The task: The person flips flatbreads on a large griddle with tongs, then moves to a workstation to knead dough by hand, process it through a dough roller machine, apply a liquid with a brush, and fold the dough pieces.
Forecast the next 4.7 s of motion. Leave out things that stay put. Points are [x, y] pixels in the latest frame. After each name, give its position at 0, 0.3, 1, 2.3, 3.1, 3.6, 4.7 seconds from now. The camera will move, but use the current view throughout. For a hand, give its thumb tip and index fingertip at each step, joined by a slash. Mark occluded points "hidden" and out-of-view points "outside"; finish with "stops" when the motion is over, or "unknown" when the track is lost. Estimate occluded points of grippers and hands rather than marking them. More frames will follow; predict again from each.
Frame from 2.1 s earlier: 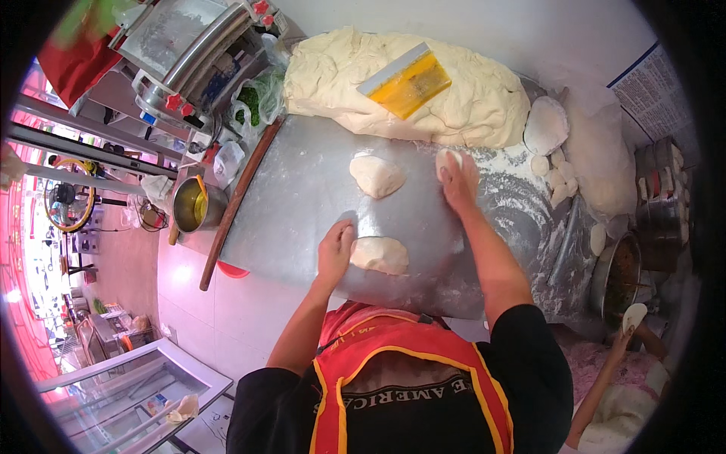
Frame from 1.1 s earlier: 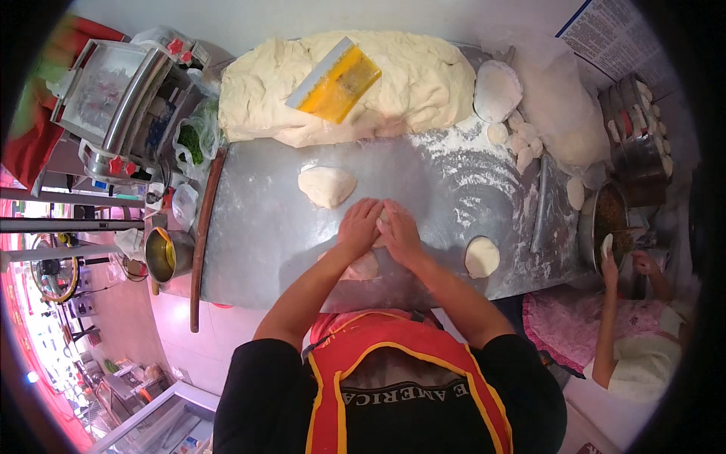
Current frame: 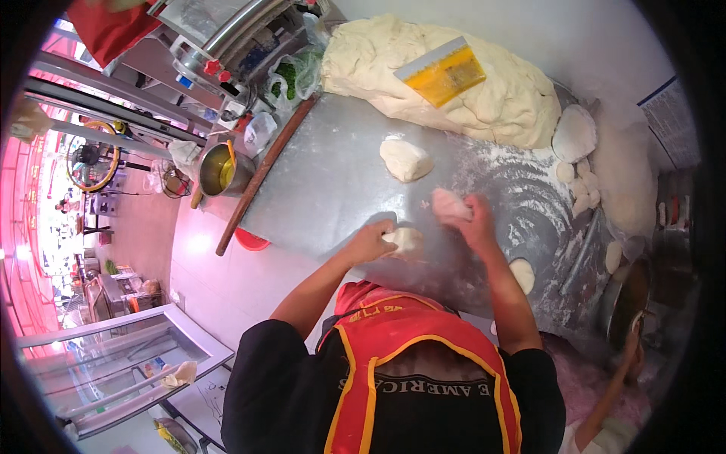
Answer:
rounded triangular dough piece: [405, 159] [405, 159] [405, 159] [404, 161] [415, 179] [421, 183] [229, 3]
oblong dough piece: [403, 242] [404, 209] [414, 215] [374, 232] stops
teardrop-shaped dough piece: [450, 205] [510, 212] [513, 222] stops
left hand: [396, 245]/[389, 237] [395, 213]/[388, 209] [409, 237]/[418, 218] [376, 214]/[371, 191] [362, 217]/[356, 196] [382, 210]/[376, 192] [233, 3]/outside
right hand: [457, 218]/[468, 202] [498, 226]/[507, 209] [446, 215]/[450, 195] [427, 163]/[431, 157] [421, 172]/[428, 150] [429, 183]/[441, 169] [375, 158]/[389, 144]

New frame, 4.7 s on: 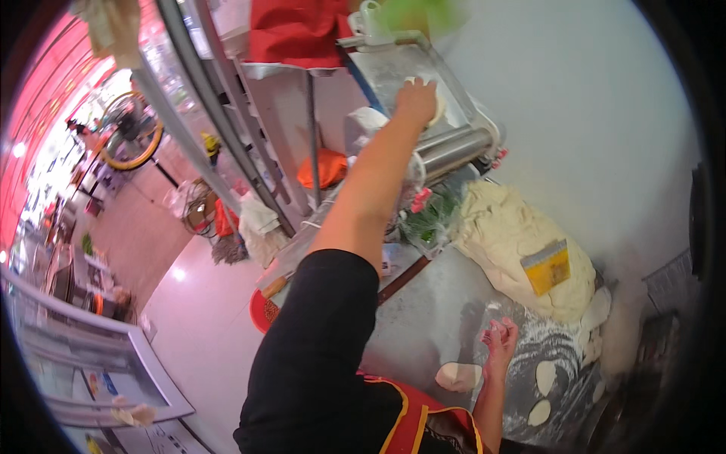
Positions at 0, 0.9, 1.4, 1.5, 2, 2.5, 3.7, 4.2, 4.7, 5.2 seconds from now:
rounded triangular dough piece: [429, 104] [435, 118] [430, 116] [437, 119] [441, 125] [443, 127] [452, 193] [460, 202] [461, 208] [472, 229]
left hand: [429, 106]/[429, 84] [441, 140]/[442, 134] [445, 143]/[444, 140] [446, 146]/[445, 142] [435, 139]/[443, 138] [438, 142]/[446, 140] [429, 149]/[436, 142] [451, 129]/[454, 118] [464, 253]/[466, 251] [437, 178]/[465, 177]
right hand: [496, 329]/[504, 318] [362, 234]/[363, 219] [359, 236]/[356, 223] [362, 239]/[356, 225] [467, 203]/[457, 203] [460, 175]/[448, 172] [466, 212]/[460, 208] [484, 222]/[480, 218] [494, 220]/[488, 214] [505, 256]/[502, 247]

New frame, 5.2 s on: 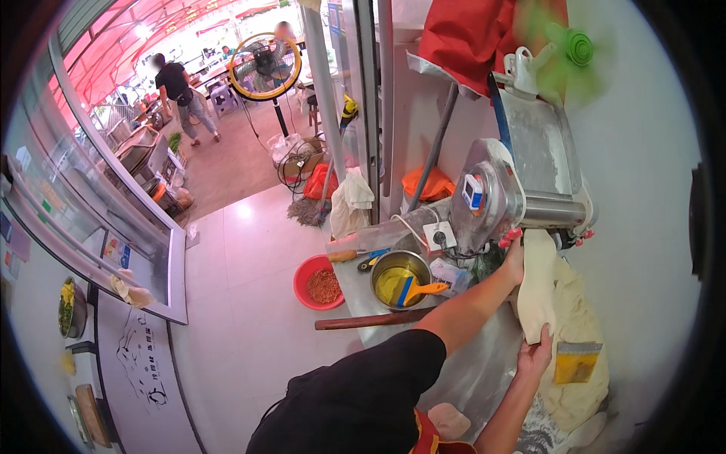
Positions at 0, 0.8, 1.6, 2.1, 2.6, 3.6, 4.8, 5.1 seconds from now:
rounded triangular dough piece: [538, 284] [495, 370] [492, 358] stops
oblong dough piece: [448, 420] [448, 420] [469, 406] [542, 161] [535, 177] [543, 186] [533, 254] [533, 262]
left hand: [525, 229]/[549, 239] [486, 335]/[492, 338] [465, 400]/[469, 390] [539, 153]/[541, 139] [526, 184]/[531, 176] [535, 193]/[541, 180] [542, 202]/[540, 191] [543, 199]/[539, 189]
right hand: [550, 325]/[551, 317] [507, 402]/[510, 397] [472, 408]/[481, 408] [519, 325]/[532, 316] [524, 321]/[531, 306] [534, 270]/[535, 266] [538, 272]/[534, 269] [539, 284]/[537, 281]

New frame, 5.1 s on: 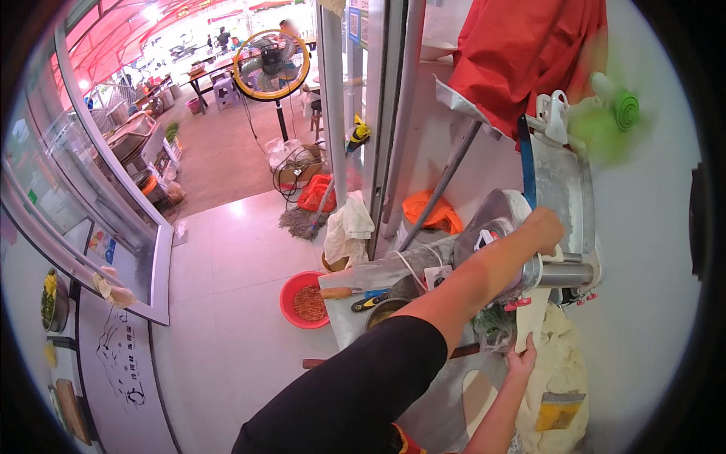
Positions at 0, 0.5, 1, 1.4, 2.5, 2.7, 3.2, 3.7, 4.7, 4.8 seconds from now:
oblong dough piece: [531, 314] [536, 310] [524, 327] [520, 339] [438, 417] stops
teardrop-shaped dough piece: outside outside outside outside outside outside outside [573, 285] [559, 246] [558, 244]
left hand: [552, 254]/[550, 242] [539, 349]/[536, 344] [521, 294]/[535, 297] [517, 273]/[535, 280] [423, 378]/[426, 378] [416, 368]/[416, 360] [460, 448]/[467, 431] [572, 263]/[573, 255] [551, 248]/[557, 238] [550, 246]/[557, 236]
right hand: [532, 333]/[530, 329] [535, 351]/[535, 343] [531, 365]/[537, 356] [516, 385]/[520, 376] outside outside outside [514, 396]/[528, 382] [531, 329]/[527, 323] [540, 311]/[532, 304]

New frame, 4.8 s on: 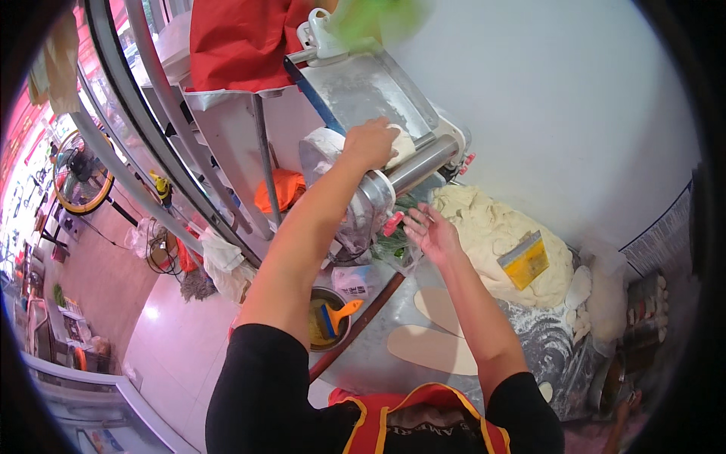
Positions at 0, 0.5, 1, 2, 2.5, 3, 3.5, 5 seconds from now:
teardrop-shaped dough piece: [398, 145] [401, 147] [405, 175] [419, 211] [420, 215] [433, 225] [444, 260] [423, 385]
left hand: [396, 150]/[397, 136] [398, 156]/[401, 143] [399, 160]/[402, 146] [398, 161]/[398, 150] [401, 137]/[399, 124] [433, 252]/[443, 253] [397, 218]/[419, 212] [399, 360]/[397, 350]
right hand: [432, 207]/[420, 206] [423, 184]/[410, 182] [419, 194]/[411, 189] [427, 234]/[428, 226] [437, 246]/[438, 237] [453, 251]/[453, 238] [465, 296]/[463, 285] [537, 388]/[544, 388]

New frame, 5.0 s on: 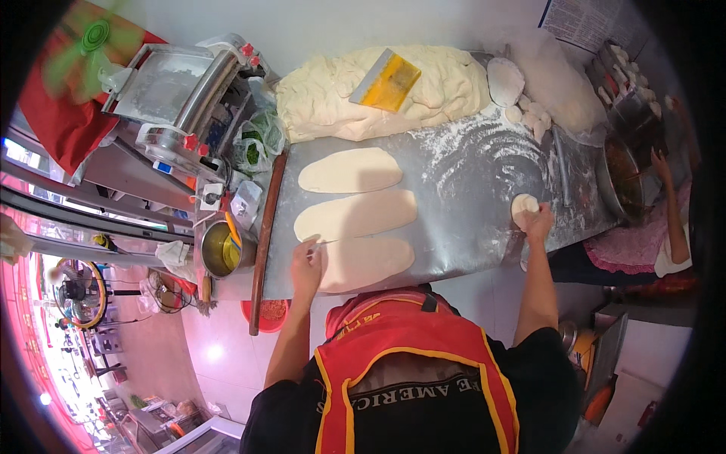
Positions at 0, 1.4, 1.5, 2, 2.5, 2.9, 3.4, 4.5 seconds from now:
teardrop-shaped dough piece: [361, 262] [345, 261] stops
small round dough piece: [525, 211] [180, 100] [178, 100] [183, 98] [184, 98] [185, 98] [233, 123] [250, 126]
left hand: [322, 250]/[316, 241] [188, 103]/[188, 100] [185, 101]/[183, 95] [199, 104]/[202, 95] [205, 99]/[202, 94] [209, 96]/[205, 91] [208, 99]/[205, 94] [208, 90]/[203, 93]
right hand: [528, 209]/[538, 206] [338, 168]/[339, 162] [305, 150]/[304, 145] [250, 106]/[246, 112] [258, 96]/[252, 100] [263, 94]/[258, 99] [281, 105]/[279, 104] [325, 114]/[322, 113]

